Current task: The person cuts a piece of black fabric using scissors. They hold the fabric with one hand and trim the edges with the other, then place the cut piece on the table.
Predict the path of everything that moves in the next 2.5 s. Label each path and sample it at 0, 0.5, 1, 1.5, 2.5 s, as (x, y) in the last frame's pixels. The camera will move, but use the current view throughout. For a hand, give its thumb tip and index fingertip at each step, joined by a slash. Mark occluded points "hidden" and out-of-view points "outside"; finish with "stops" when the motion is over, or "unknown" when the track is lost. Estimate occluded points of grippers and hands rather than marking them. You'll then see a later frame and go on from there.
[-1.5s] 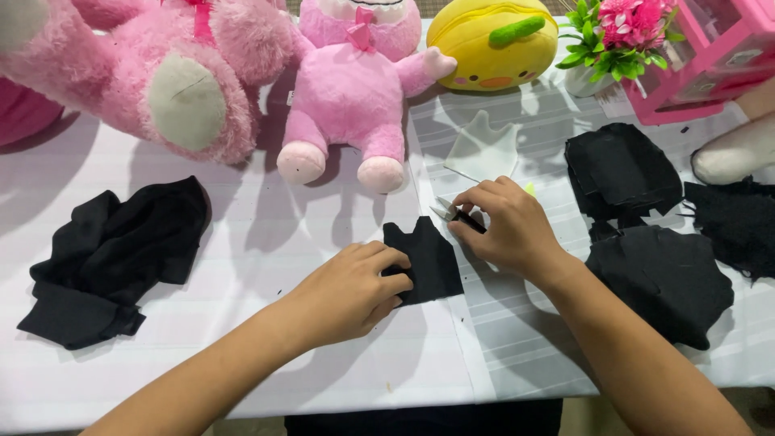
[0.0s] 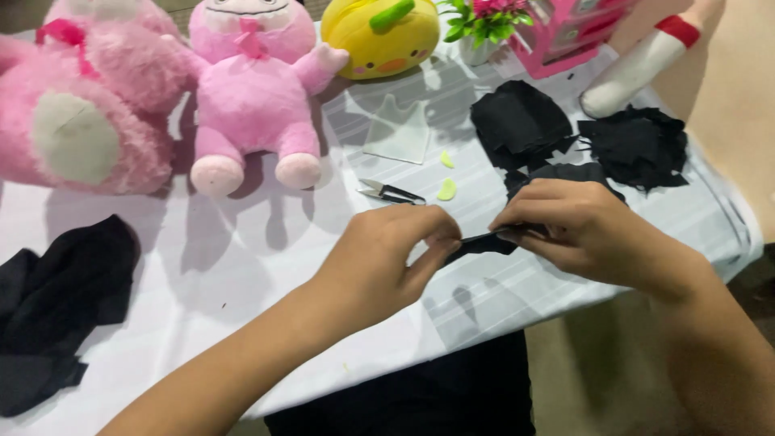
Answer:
small cut black fabric piece: (482, 245) (641, 144) (606, 197) (581, 194) (564, 187)
left hand: (454, 247)/(454, 243) (607, 160)/(597, 166) (606, 238)/(608, 213) (552, 221)/(560, 193) (395, 289)/(406, 257)
right hand: (506, 239)/(494, 231) (662, 141)/(637, 130) (655, 219)/(621, 193) (568, 237)/(592, 177) (545, 273)/(544, 216)

